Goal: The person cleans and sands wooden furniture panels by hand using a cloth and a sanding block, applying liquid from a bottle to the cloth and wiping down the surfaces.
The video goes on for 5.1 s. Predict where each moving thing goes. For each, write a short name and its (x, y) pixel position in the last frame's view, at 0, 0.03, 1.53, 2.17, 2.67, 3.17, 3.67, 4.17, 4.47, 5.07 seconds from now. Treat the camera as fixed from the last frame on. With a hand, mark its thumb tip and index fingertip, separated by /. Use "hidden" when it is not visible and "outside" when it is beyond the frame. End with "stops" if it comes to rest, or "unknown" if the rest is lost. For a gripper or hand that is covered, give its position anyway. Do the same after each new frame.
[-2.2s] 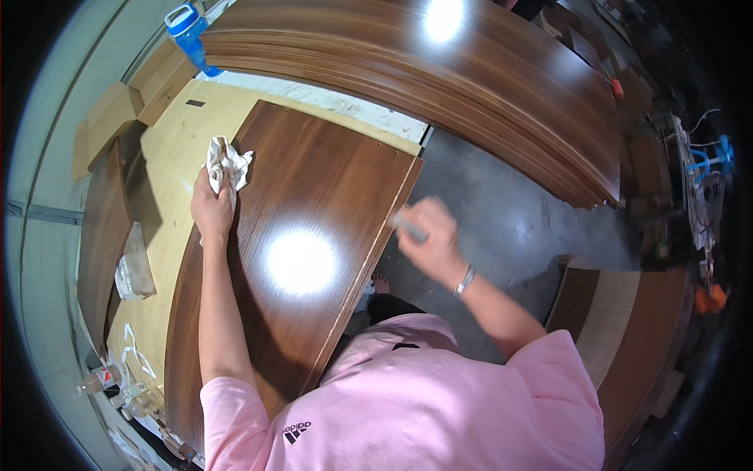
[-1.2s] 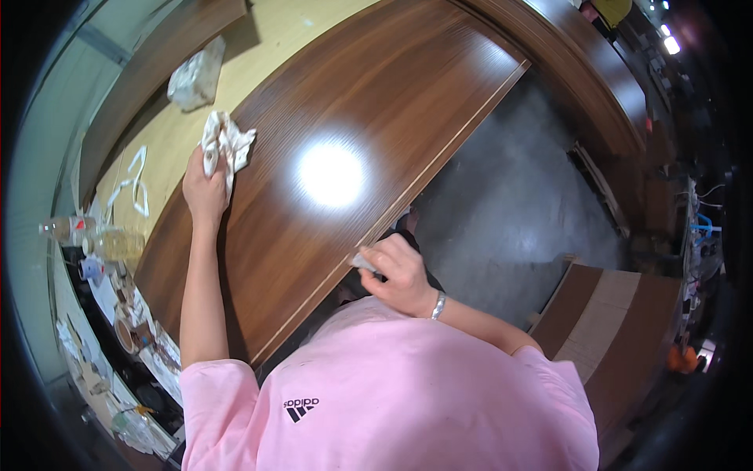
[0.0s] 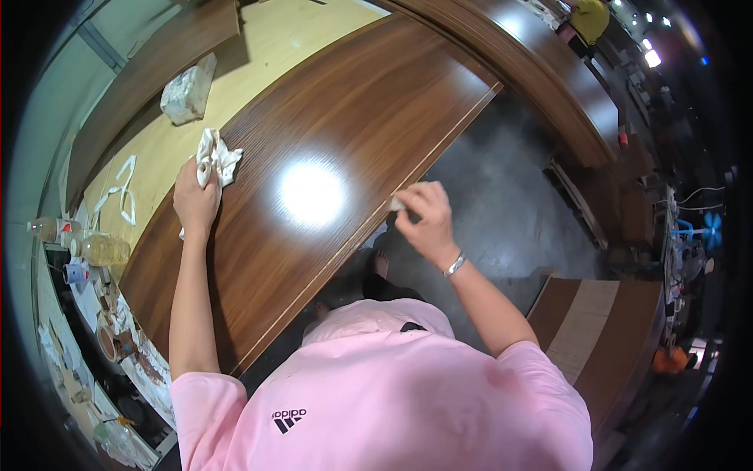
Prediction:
white cloth: (216, 158) (218, 157) (213, 163) (207, 169) (211, 163) (211, 163) (212, 163) (464, 127) (487, 94) (486, 101)
small gray sanding block: (399, 204) (408, 194) (458, 153) (502, 103) (450, 150) (484, 121) (471, 150) (523, 249) (508, 262) (503, 247)
glossy brown wooden panel: (304, 194) (304, 193) (309, 188) (313, 186) (311, 184) (310, 184) (310, 185) (283, 195) stops
right hand: (409, 206)/(404, 195) (414, 200)/(410, 189) (452, 153)/(457, 150) (498, 107)/(501, 103) (461, 151)/(457, 141) (485, 126)/(483, 118) (475, 156)/(475, 145) (516, 247)/(521, 241) (506, 265)/(509, 258) (499, 249)/(503, 244)

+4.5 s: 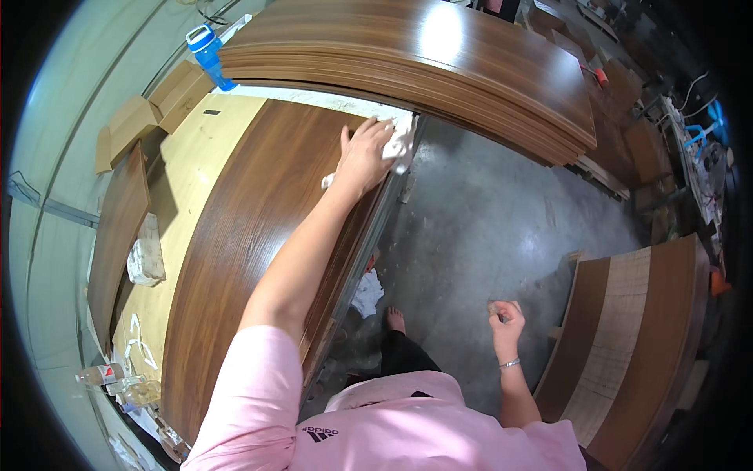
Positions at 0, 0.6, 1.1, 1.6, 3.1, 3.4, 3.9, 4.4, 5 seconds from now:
white cloth: (397, 141) (397, 153) (350, 287) outside (210, 327) stops
small gray sanding block: (497, 312) (488, 295) (461, 223) (289, 244) outside (267, 470) outside outside outside
left hand: (391, 167)/(392, 135) (386, 174)/(388, 148) (334, 313)/(341, 278) outside/(248, 470) outside/(261, 470) outside/(265, 468) outside outside outside
right hand: (494, 316)/(496, 307) (485, 299)/(488, 292) (453, 225)/(455, 222) (293, 249)/(283, 240) (226, 340)/(218, 332) stops

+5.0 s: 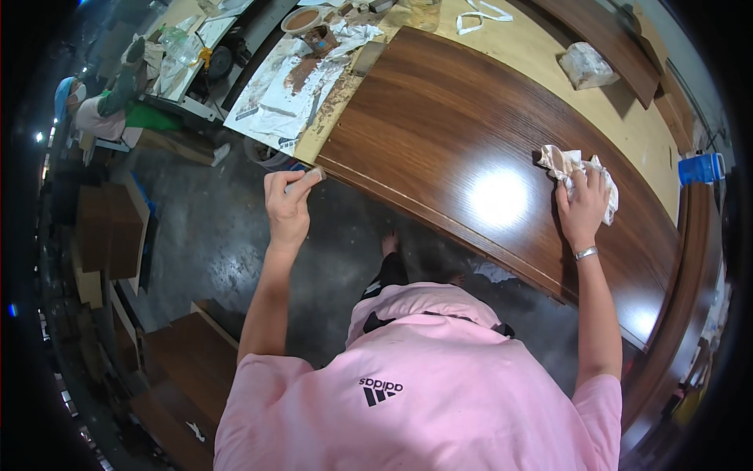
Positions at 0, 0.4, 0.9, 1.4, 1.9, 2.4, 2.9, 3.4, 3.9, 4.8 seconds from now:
white cloth: (578, 170) (577, 168) (578, 170) (577, 169) (579, 172) (427, 179) (484, 226) (471, 210) (616, 307) (652, 216)
small gray sanding block: (306, 180) (324, 184) (298, 165) (421, 219) (424, 223) (345, 121) (434, 116) (436, 128) stops
left hand: (309, 184)/(320, 173) (312, 187)/(328, 179) (301, 177)/(310, 168) (417, 231)/(438, 225) (417, 233)/(437, 225) (338, 137)/(338, 119) (422, 128)/(424, 113) (424, 136)/(428, 120) stops
right hand: (564, 184)/(575, 176) (563, 184)/(574, 175) (565, 186)/(576, 178) (560, 182)/(571, 175) (559, 182)/(570, 175) (410, 219)/(407, 194) (464, 264)/(465, 243) (440, 254)/(442, 231) (601, 325)/(615, 311) (634, 211)/(645, 206)

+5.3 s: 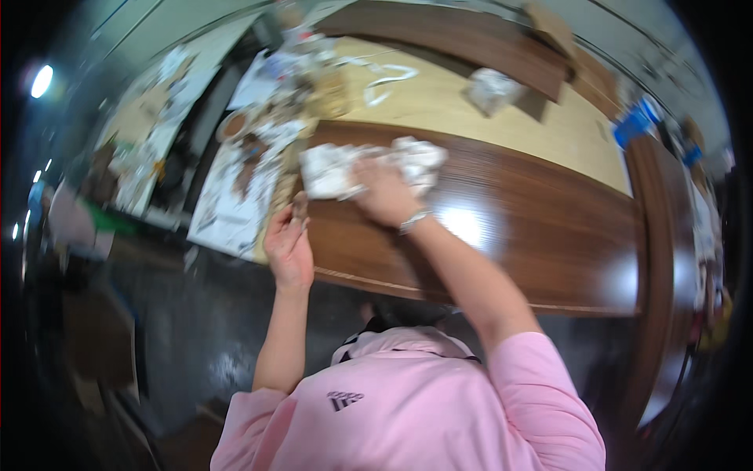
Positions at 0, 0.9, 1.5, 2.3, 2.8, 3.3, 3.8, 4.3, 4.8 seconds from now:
white cloth: (371, 165) (383, 191) (441, 215) (410, 245) (386, 261) (301, 249) (311, 251) (319, 253) (271, 247)
small gray sanding block: (300, 210) (247, 218) stops
left hand: (293, 223)/(288, 207) (422, 235)/(410, 196) (426, 232)/(428, 220) (381, 270)/(391, 253) (357, 282)/(361, 270) (315, 278)/(320, 268) (317, 285)/(324, 271) (309, 278)/(304, 266) (292, 268)/(286, 269)
right hand: (360, 193)/(358, 166) (422, 167)/(411, 160) (502, 196)/(514, 184) stops

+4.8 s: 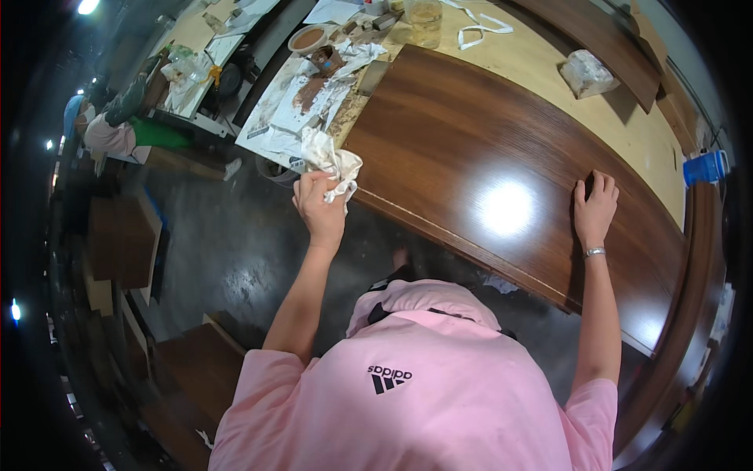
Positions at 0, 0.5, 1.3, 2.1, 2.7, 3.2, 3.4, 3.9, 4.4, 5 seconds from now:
white cloth: (331, 164) (449, 162) (577, 190) (537, 104) (520, 95) (526, 96) (528, 94) (568, 170) (654, 310) (619, 256)
left hand: (348, 190)/(342, 190) (432, 174)/(441, 162) (563, 211)/(575, 200) (536, 109)/(537, 101) (528, 106)/(523, 97) (534, 105)/(531, 101) (531, 103)/(529, 98) (500, 99)/(498, 88) (495, 105)/(496, 101) (499, 113)/(503, 109)
right hand: (582, 182)/(595, 171) (582, 186)/(595, 175) (579, 192)/(592, 179) (581, 182)/(597, 174) (575, 178)/(589, 179) (573, 178)/(588, 180) (572, 179)/(587, 179) (559, 166)/(580, 153) (656, 317)/(661, 308) (615, 267)/(620, 252)

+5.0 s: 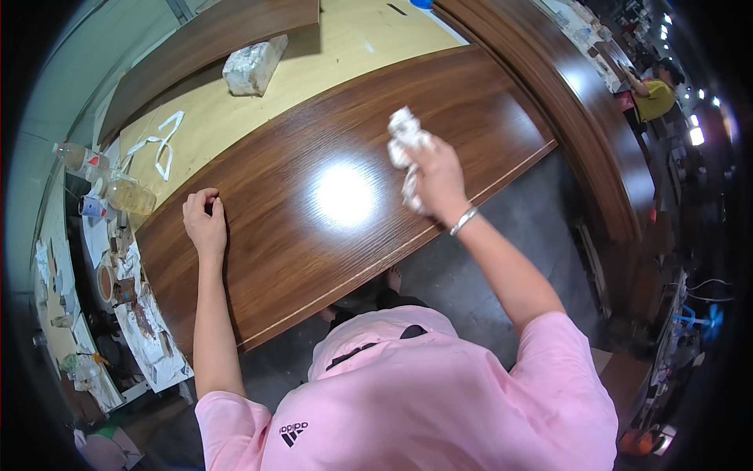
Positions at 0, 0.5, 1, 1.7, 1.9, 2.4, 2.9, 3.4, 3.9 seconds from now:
white cloth: (408, 153) (419, 161) (425, 176) (346, 243) (266, 282) (481, 150) (472, 126) (436, 52) (449, 54)
glossy brown wooden panel: (341, 195) (341, 195) (341, 195) (341, 195) (341, 195) (341, 195) (341, 195) (331, 180) (342, 174)
left hand: (215, 201)/(214, 196) (217, 198)/(216, 193) (229, 190)/(228, 188) (227, 194)/(227, 192) (226, 197)/(226, 193) (208, 208)/(208, 203) (489, 161)/(471, 116) (452, 58)/(443, 41) (459, 71)/(452, 52)
right hand: (417, 164)/(405, 150) (427, 178)/(414, 162) (433, 188)/(433, 178) (357, 265)/(352, 243) (281, 317)/(267, 289) (480, 169)/(480, 149) (514, 119)/(513, 102) (525, 131)/(519, 143) (530, 134)/(526, 149)

